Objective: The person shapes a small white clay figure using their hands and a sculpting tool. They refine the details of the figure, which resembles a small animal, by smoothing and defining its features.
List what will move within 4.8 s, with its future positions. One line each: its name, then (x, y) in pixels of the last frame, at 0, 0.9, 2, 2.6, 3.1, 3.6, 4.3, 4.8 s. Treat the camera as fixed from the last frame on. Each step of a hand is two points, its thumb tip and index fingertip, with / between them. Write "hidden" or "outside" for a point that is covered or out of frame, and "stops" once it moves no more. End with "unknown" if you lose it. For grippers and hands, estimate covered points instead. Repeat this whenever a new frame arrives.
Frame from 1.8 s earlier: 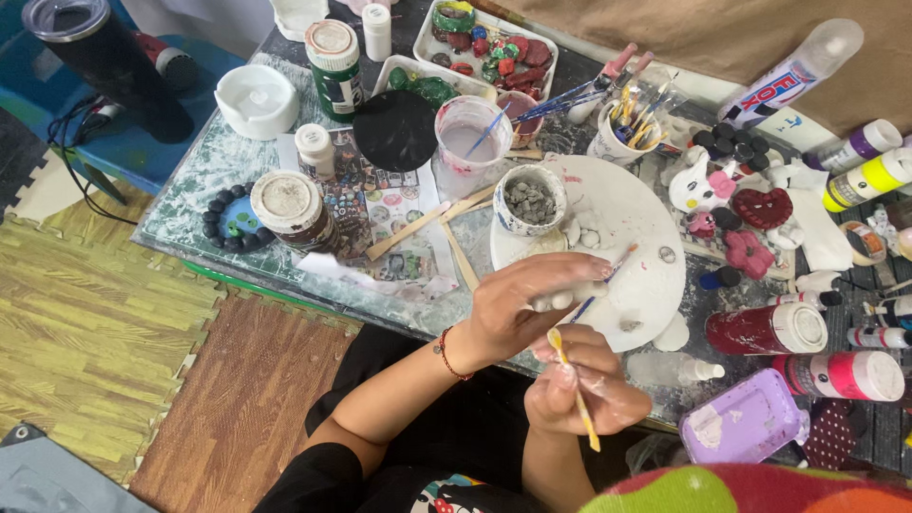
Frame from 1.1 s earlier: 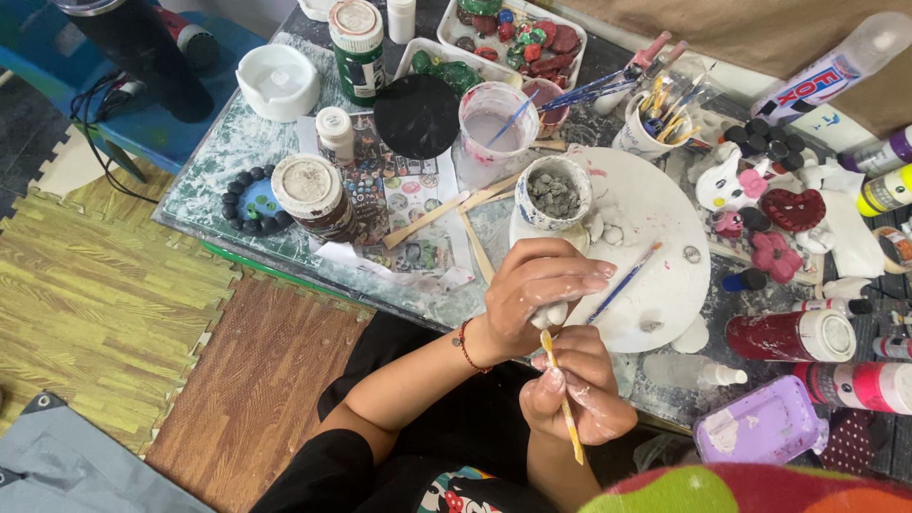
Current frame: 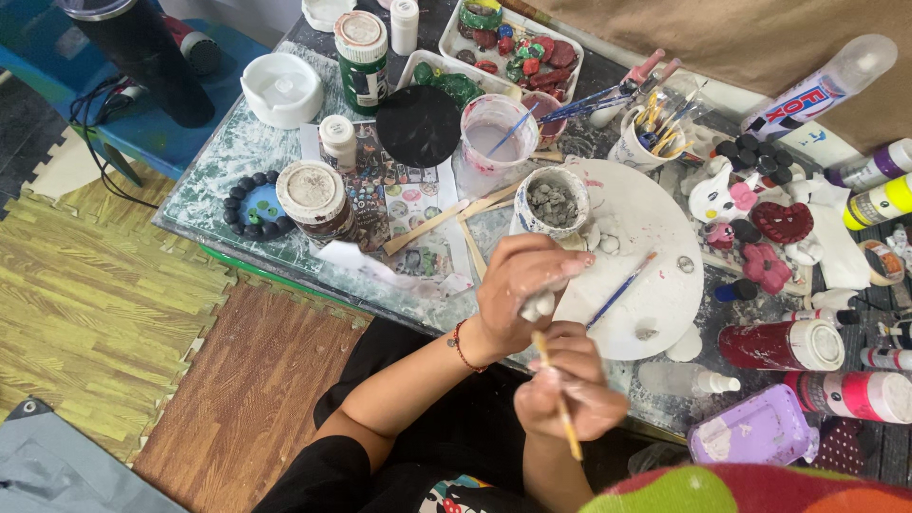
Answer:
white clay animal figure with key ring: (539, 304) (554, 306) (552, 288) (544, 281) (545, 281) (549, 280) (587, 251) (603, 265)
yellow sculpting tool: (559, 395) (569, 379) (567, 384) (568, 380) (571, 379) (578, 377) hidden hidden
small clear spray bottle: (684, 380) (684, 380) (684, 380) (684, 380) (684, 380) (684, 380) (684, 380) (702, 367)
left hand: (575, 270)/(574, 261) (587, 295)/(589, 274) (580, 288)/(596, 273) (578, 279)/(588, 263) (577, 273)/(590, 263) (587, 281)/(599, 264) (597, 287)/(615, 214) (577, 245)/(639, 228)
right hand: (552, 373)/(582, 372) (563, 347)/(590, 362) (558, 347)/(584, 360) (561, 344)/(584, 356) (564, 347)/(587, 356) (566, 339)/(591, 352) (634, 307)/(669, 283) (676, 351)/(753, 364)

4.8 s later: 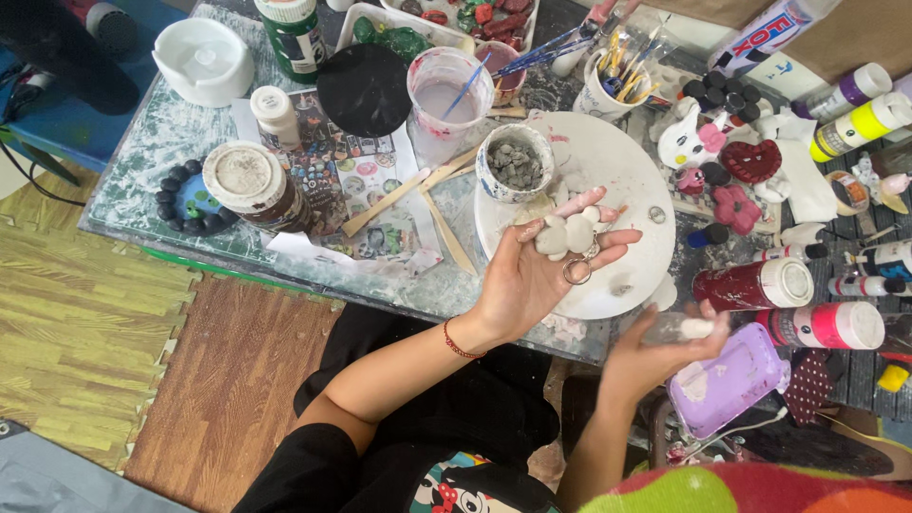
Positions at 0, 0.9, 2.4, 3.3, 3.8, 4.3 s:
white clay animal figure with key ring: (567, 234) (573, 236) (569, 245) (553, 232) (548, 240) (554, 240)
blue paintbrush: (578, 257) (578, 257) (578, 257) (578, 257) (607, 252) (785, 326)
small clear spray bottle: (673, 329) (592, 304) (608, 311) (690, 316) (665, 315) (665, 315)
left hand: (538, 215)/(602, 190) (553, 229)/(603, 197) (528, 222)/(600, 229) (526, 220)/(581, 186) (526, 225)/(571, 198) (533, 208)/(596, 187)
right hand: (648, 309)/(723, 317) (548, 305)/(599, 279) (563, 312)/(601, 304) (654, 314)/(729, 327) (585, 295)/(608, 292) (823, 405)/(802, 380)

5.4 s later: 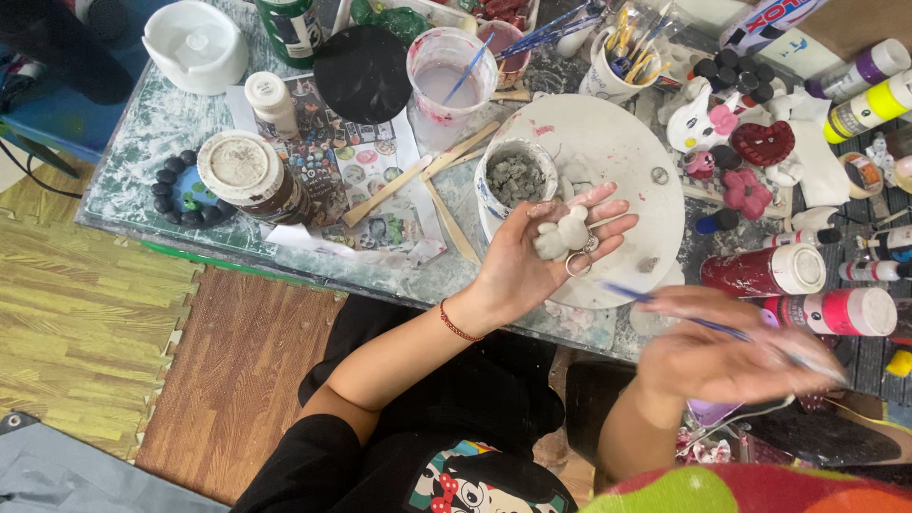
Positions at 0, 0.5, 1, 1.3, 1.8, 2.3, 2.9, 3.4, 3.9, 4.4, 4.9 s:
white clay animal figure with key ring: (563, 234) (569, 238) (558, 227) (553, 228) (549, 226) (550, 221) (557, 229) (543, 227) (542, 240) (528, 231) (540, 245)
yellow sculpting tool: hidden hidden hidden hidden hidden hidden hidden hidden hidden (620, 236) (618, 339)
blue paintbrush: (698, 321) (697, 298) (585, 312) (584, 324) (593, 329) (588, 330) (659, 332) (662, 241) (583, 204) stops
left hand: (550, 205)/(614, 192) (551, 202)/(618, 197) (535, 196)/(597, 177) (523, 196)/(585, 175) (494, 188)/(574, 164) (511, 197)/(569, 166) (542, 220)/(581, 181) (521, 213)/(562, 168) (519, 228)/(566, 173) (506, 223)/(547, 169) (516, 237)/(565, 191)
right hand: (772, 339)/(834, 321) (732, 330)/(795, 313) (578, 341)/(575, 320) (585, 354)/(586, 329) (593, 352)/(591, 332) (592, 378)/(579, 353) (740, 382)/(763, 362) (634, 276)/(652, 262) (570, 255)/(593, 252) (618, 248)/(617, 249) (583, 320)/(611, 313)

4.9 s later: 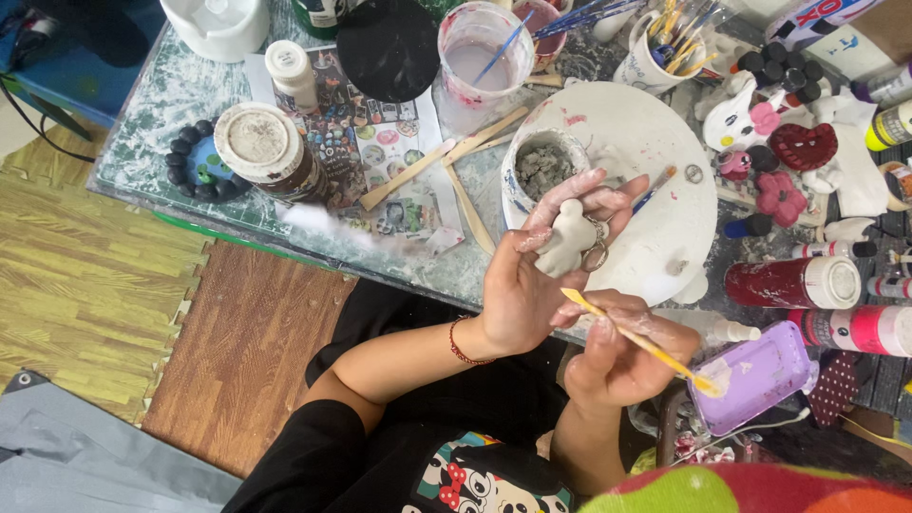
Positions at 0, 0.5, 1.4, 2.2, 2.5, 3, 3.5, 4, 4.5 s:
white clay animal figure with key ring: (567, 239) (567, 245) (571, 243) (570, 241) (569, 236) (582, 233) (553, 228) (583, 246) (589, 252)
yellow sculpting tool: (641, 342) (619, 349) (610, 347) (615, 348) (620, 352) (667, 312) (650, 310) (634, 317) (646, 310)
left hand: (543, 229)/(599, 183) (551, 241)/(604, 193) (556, 242)/(606, 201) (555, 236)/(605, 196) (550, 228)/(597, 187) (561, 207)/(618, 171) (521, 182)/(568, 192) (564, 206)/(635, 197) (575, 210)/(644, 200)
right hand: (605, 320)/(635, 315) (576, 317)/(618, 317) (572, 310)/(609, 315) (584, 311)/(619, 322) (593, 319)/(623, 326) (644, 290)/(662, 291) (635, 295)/(644, 295) (612, 302)/(638, 295) (624, 296)/(644, 298)

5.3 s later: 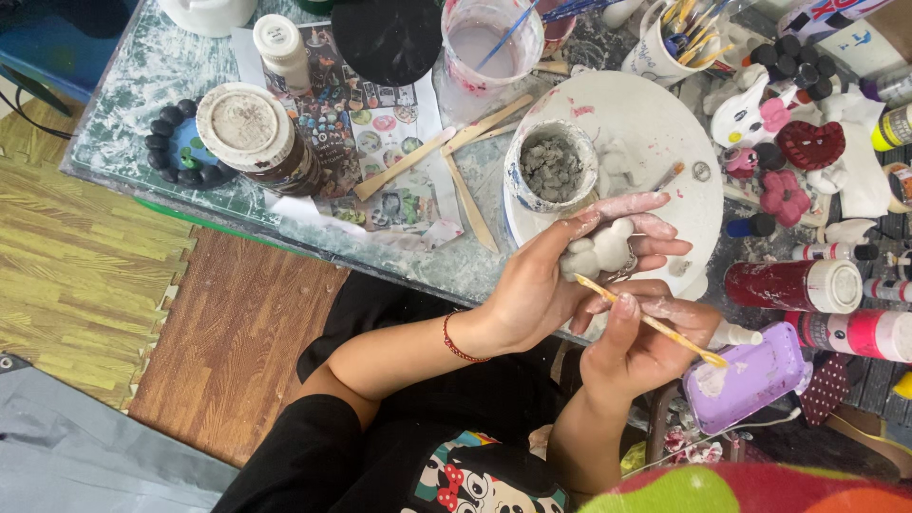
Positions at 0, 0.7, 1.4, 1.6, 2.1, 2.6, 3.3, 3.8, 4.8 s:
white clay animal figure with key ring: (598, 251) (598, 248) (580, 231) (580, 232) (581, 232) (588, 235) (592, 224) (581, 220) (590, 222)
yellow sculpting tool: (651, 322) (644, 329) (639, 257) stops
blue paintbrush: (661, 184) (661, 184) (661, 184) (677, 200) (754, 250) (748, 379) (679, 345) (621, 375) (625, 340)
left hand: (588, 209)/(660, 202) (586, 207)/(655, 200) (556, 200)/(629, 171) (559, 197)/(631, 167) (560, 191)/(634, 178) (568, 183)/(652, 183) (569, 196)/(645, 178) (558, 184)/(628, 165) (564, 176)/(640, 173)
right hand: (628, 303)/(654, 309) (622, 308)/(651, 312) (641, 273)/(654, 233) (604, 251)/(629, 248) (704, 281)/(714, 273) (850, 402)/(838, 376) (774, 439)/(757, 391) (653, 420)/(670, 418) (641, 413)/(665, 415)

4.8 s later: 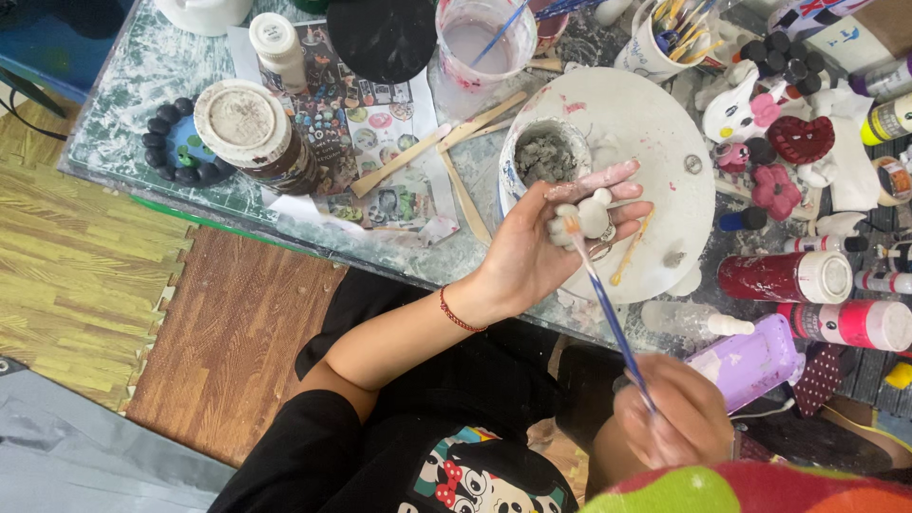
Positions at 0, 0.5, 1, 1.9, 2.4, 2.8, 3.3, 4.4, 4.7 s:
white clay animal figure with key ring: (581, 218) (578, 218) (593, 232) (604, 234) (645, 253) (636, 252) (623, 261) (625, 273) (591, 272)
blue paintbrush: (616, 329) (618, 347) (789, 310) (686, 187) stops
left hand: (555, 173)/(630, 169) (559, 180)/(626, 172) (575, 188)/(657, 175) (574, 214)/(639, 175) (618, 265)/(638, 174) (638, 273)/(669, 232) (620, 278)/(632, 256) (620, 288)/(643, 251) (602, 227)/(645, 260)
right hand: (635, 407)/(658, 407) (630, 399)/(663, 416) (712, 404)/(744, 379) (620, 269)/(664, 236) (643, 279)/(669, 252) (647, 282)/(672, 254) (624, 294)/(705, 280) (593, 286)/(663, 278) (584, 291)/(625, 273)

